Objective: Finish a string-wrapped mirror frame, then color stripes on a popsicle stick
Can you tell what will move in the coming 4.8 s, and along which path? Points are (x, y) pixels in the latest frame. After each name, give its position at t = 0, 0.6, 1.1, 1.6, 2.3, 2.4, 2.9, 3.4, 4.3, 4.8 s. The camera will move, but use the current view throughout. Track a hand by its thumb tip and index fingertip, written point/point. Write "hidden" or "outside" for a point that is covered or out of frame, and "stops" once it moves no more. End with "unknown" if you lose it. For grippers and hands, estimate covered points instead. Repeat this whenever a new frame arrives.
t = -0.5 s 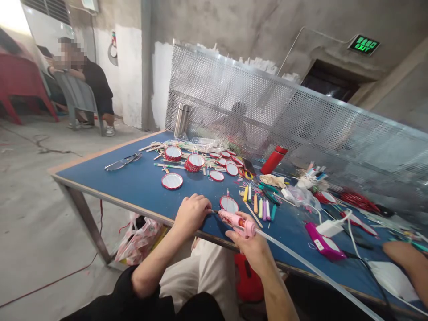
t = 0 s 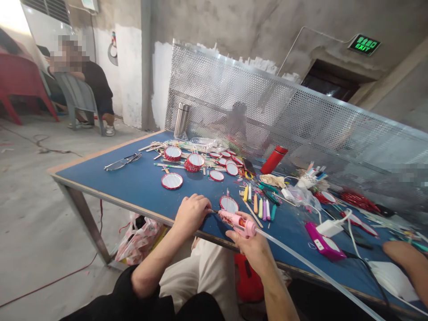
pink hot glue gun: (239, 222) (239, 221) (239, 222) (238, 222) (238, 222) (238, 222) (239, 223) (239, 223) (241, 223) (249, 223)
right hand: (227, 229)/(233, 214) (227, 229)/(234, 214) (226, 229)/(233, 214) (226, 230)/(232, 214) (226, 230)/(232, 215) (226, 230)/(232, 215) (226, 230)/(232, 216) (226, 231)/(232, 217) (227, 229)/(233, 216) (235, 226)/(237, 217)

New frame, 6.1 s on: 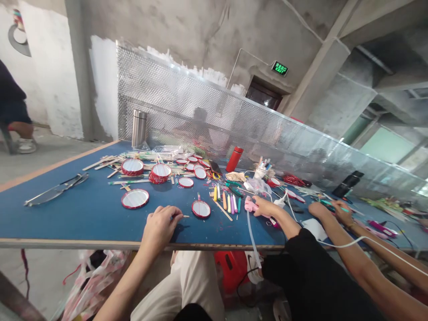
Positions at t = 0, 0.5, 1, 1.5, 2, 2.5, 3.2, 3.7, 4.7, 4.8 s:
round mirror frame wrapped in red string: (201, 210) (201, 210) (201, 210) (201, 210) (200, 209) (201, 207) (193, 230) (190, 241) stops
right hand: (249, 208)/(250, 204) (250, 210)/(250, 204) (257, 217)/(252, 198) (231, 201)/(230, 196) (196, 218)/(201, 194) (198, 217)/(202, 191) (190, 244)/(201, 209) (189, 256)/(198, 215) (187, 258)/(193, 217) (188, 257)/(193, 218)

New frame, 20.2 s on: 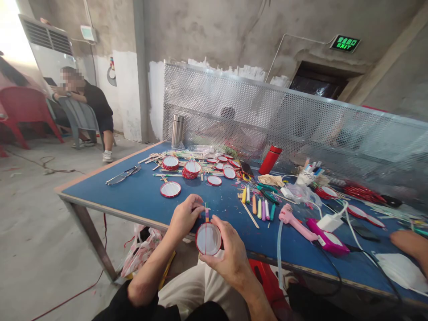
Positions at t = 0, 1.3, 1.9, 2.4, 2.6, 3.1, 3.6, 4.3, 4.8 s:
small thin wooden stick: (207, 209) (207, 208) (207, 209) (207, 208) (207, 208) (207, 208) (214, 200) (217, 194) (216, 195)
round mirror frame wrapped in red string: (209, 239) (208, 239) (208, 239) (208, 239) (208, 239) (208, 238) (214, 226) (217, 210) (216, 211)
left hand: (203, 207)/(203, 204) (203, 207)/(202, 204) (203, 207)/(202, 205) (203, 207)/(203, 204) (202, 206)/(203, 204) (200, 205)/(203, 203) (195, 203)/(200, 202) (200, 207)/(207, 204) (201, 207)/(206, 207)
right hand: (205, 253)/(213, 217) (206, 253)/(212, 217) (206, 253)/(213, 217) (206, 253)/(212, 217) (205, 253)/(212, 217) (205, 253)/(213, 216) (211, 238)/(220, 206) (212, 219)/(221, 193) (210, 220)/(220, 195)

